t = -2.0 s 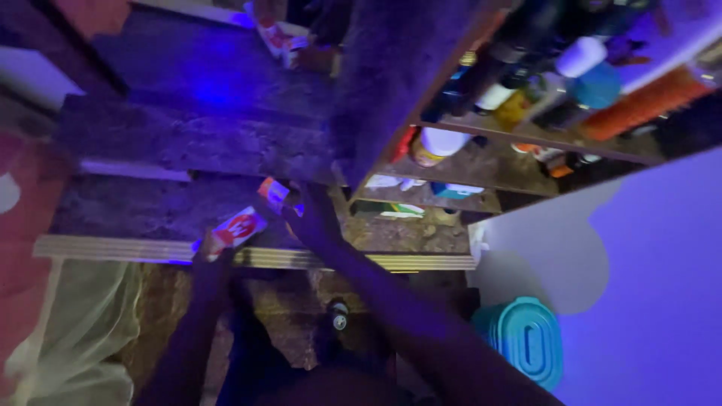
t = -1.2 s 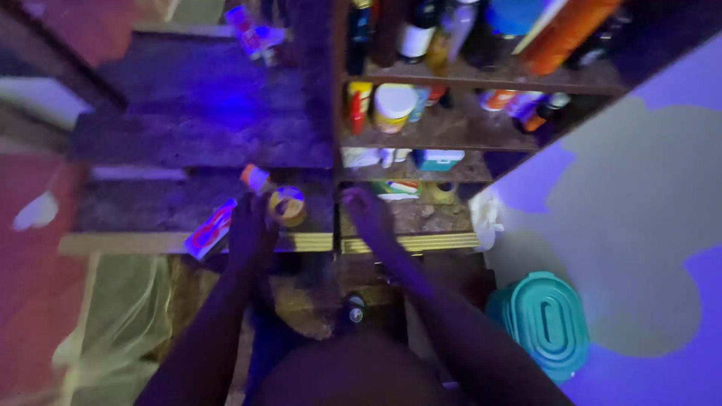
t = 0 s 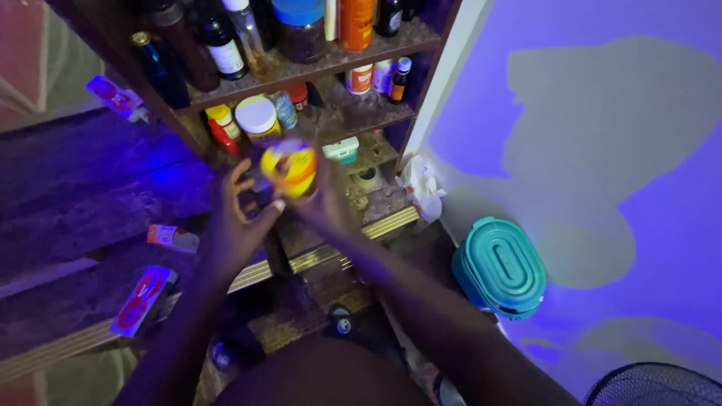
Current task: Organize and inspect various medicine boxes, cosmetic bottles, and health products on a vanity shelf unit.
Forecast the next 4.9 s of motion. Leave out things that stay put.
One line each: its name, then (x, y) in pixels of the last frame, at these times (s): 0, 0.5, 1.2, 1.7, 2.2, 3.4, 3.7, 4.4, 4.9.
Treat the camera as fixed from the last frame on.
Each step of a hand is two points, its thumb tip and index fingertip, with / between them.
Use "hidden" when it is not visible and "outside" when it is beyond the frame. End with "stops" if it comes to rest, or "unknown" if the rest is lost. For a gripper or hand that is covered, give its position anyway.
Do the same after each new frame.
yellow tub with orange lid: (289, 168) (337, 102) (329, 96) stops
small yellow and black carton: hidden hidden hidden hidden (349, 188) (259, 197) (246, 202) (247, 210) (238, 206)
left hand: (280, 208)/(245, 165) (268, 228)/(248, 199) (217, 298)/(203, 273) (194, 305)/(183, 278) (240, 249)/(239, 233) (278, 217)/(245, 172) (260, 212)/(247, 182) (238, 227)/(241, 184) (243, 227)/(227, 192)
right hand: (279, 187)/(296, 153) (328, 126)/(362, 82) (365, 144)/(367, 126) (375, 137)/(376, 128) (345, 206)/(356, 177) (271, 177)/(268, 172) (267, 198)/(250, 194) (261, 207)/(251, 197) (299, 160)/(294, 158)

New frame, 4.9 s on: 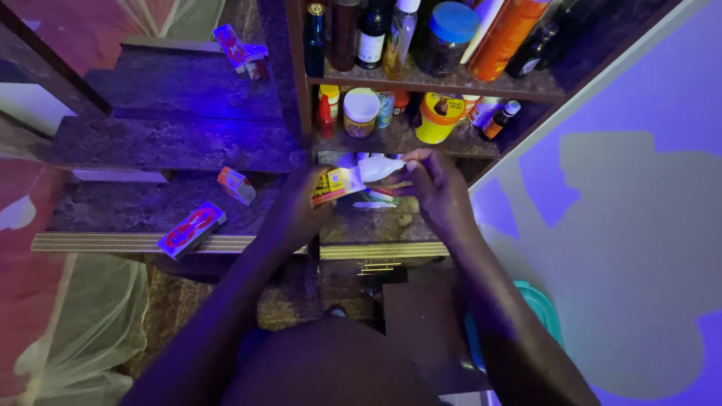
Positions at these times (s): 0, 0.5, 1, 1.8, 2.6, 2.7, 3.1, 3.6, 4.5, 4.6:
small yellow and black carton: (334, 185) (304, 170) (293, 167) (281, 144) (286, 147) (286, 147) (207, 127) (213, 136) (243, 155) (242, 161)
small white dropper bottle: (380, 168) (391, 141) (373, 62) outside hidden hidden (293, 19) (276, 110) (291, 138) (287, 148)
left hand: (331, 206)/(329, 169) (325, 182)/(320, 171) (314, 177)/(311, 167) (303, 152)/(303, 147) unknown
right hand: (411, 164)/(405, 160) (427, 122)/(423, 128) (407, 20)/(414, 30) unknown

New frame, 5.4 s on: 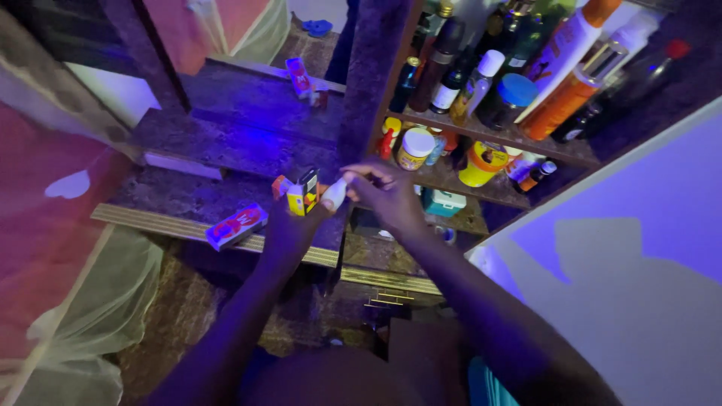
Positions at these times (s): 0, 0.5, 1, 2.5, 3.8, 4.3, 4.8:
small yellow and black carton: (302, 195) (298, 202) (269, 235) (285, 236) (233, 276) (244, 248) (265, 239)
small white dropper bottle: (334, 195) (328, 203) (335, 202) (325, 166) (296, 184) (228, 198) hidden
left hand: (328, 205)/(322, 199) (326, 209)/(326, 202) (288, 241)/(287, 234) (294, 236)/(294, 239) (216, 263)/(228, 266) (245, 240)/(240, 231) (251, 224)/(260, 230)
right hand: (351, 177)/(345, 169) (332, 205)/(333, 195) (336, 206)/(339, 192) (299, 227)/(297, 218) (302, 189)/(303, 183) (246, 216)/(244, 191) (271, 222)/(270, 209)

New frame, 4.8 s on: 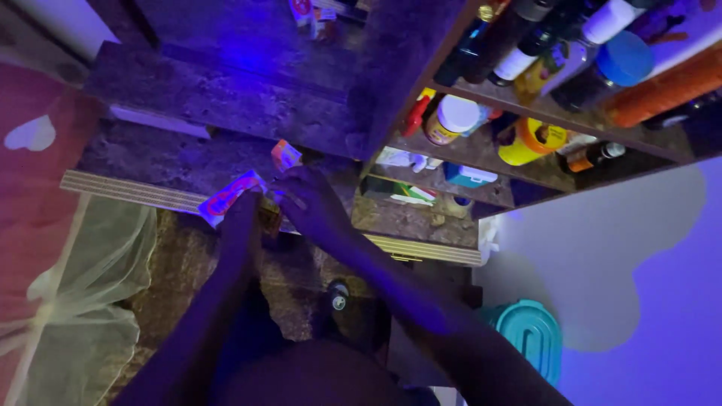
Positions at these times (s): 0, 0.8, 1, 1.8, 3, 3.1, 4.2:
small yellow and black carton: (270, 214) (287, 193) (326, 139) (333, 119) (332, 121) stops
left hand: (252, 192)/(264, 199) (276, 210)/(276, 193) (267, 197)/(271, 193) (255, 207)/(259, 206) (250, 211)/(255, 212) (250, 211)/(254, 212) (253, 216)/(256, 215)
right hand: (277, 200)/(276, 184) (302, 188)/(301, 178) (322, 140)/(331, 128) (328, 124)/(342, 92) (329, 118)/(333, 116) (329, 120)/(333, 116) (328, 129)/(335, 113)

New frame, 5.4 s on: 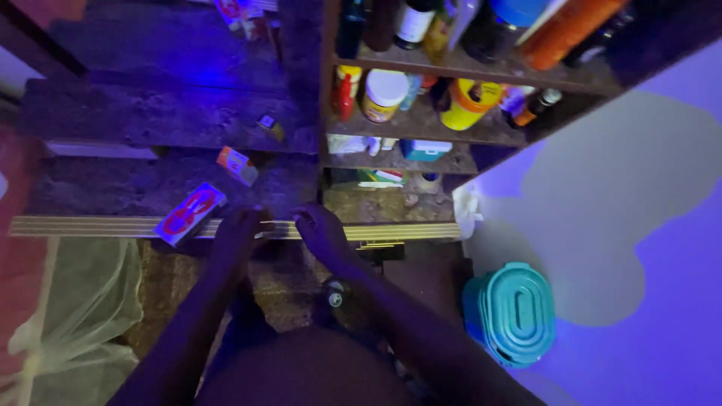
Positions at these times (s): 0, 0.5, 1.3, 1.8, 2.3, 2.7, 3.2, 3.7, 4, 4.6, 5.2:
clear rectangular plastic case: (347, 144) (347, 144) (347, 144) (347, 144) (347, 144) (347, 144) (354, 146) (357, 151) (356, 153) (300, 201) (242, 249)
left hand: (258, 212)/(264, 213) (332, 211)/(337, 210) (336, 222)/(338, 221) (338, 220)/(339, 217) (312, 222)/(312, 218) (280, 228)/(282, 227) (280, 230)/(283, 228) (274, 236)/(277, 232) (277, 230)/(281, 231) (290, 198)/(279, 184) (230, 251)/(236, 244)
right hand: (297, 217)/(297, 208) (358, 212)/(357, 202) (350, 232)/(350, 222) (348, 233)/(347, 215) (351, 177)/(369, 156) (353, 165)/(362, 147) (376, 158)/(385, 157) (361, 156)/(383, 148) (360, 161)/(376, 149) (339, 188)/(337, 183) (346, 128)/(350, 116)

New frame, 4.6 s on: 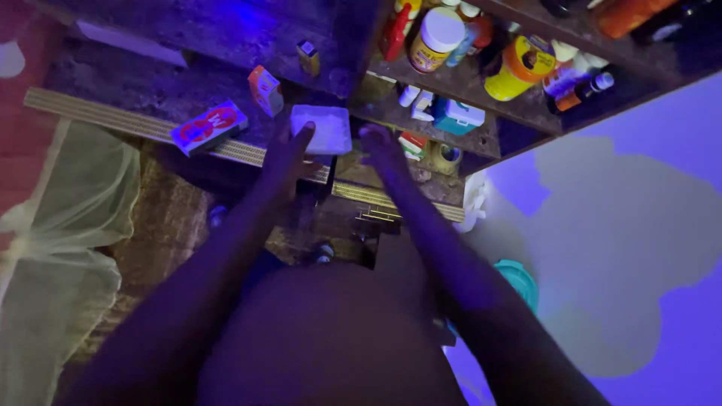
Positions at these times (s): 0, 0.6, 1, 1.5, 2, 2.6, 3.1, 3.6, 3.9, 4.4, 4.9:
clear rectangular plastic case: (320, 130) (248, 166) (253, 162) (262, 164) (281, 160) (281, 155) (280, 156) (275, 160) (274, 160) (281, 169) (278, 167)
deck of playing cards: hidden hidden hidden hidden (384, 90) hidden hidden hidden hidden (386, 144) (366, 148)
left hand: (310, 124)/(301, 110) (236, 167)/(244, 163) (243, 161)/(252, 158) (249, 162)/(257, 161) (267, 157)/(271, 158) (267, 150)/(273, 150) (266, 152)/(273, 154) (262, 158)/(268, 159) (260, 159)/(268, 161) (270, 166)/(258, 164) (360, 158)/(364, 132)
right hand: (361, 133)/(359, 128) (381, 73)/(389, 62) (380, 91)/(390, 86) (377, 89)/(380, 82) (382, 124)/(397, 99) (407, 82)/(411, 69) (420, 73)/(414, 64) (419, 57)/(413, 57) (413, 74)/(409, 77) (410, 149)/(409, 159) (395, 154)/(391, 164)

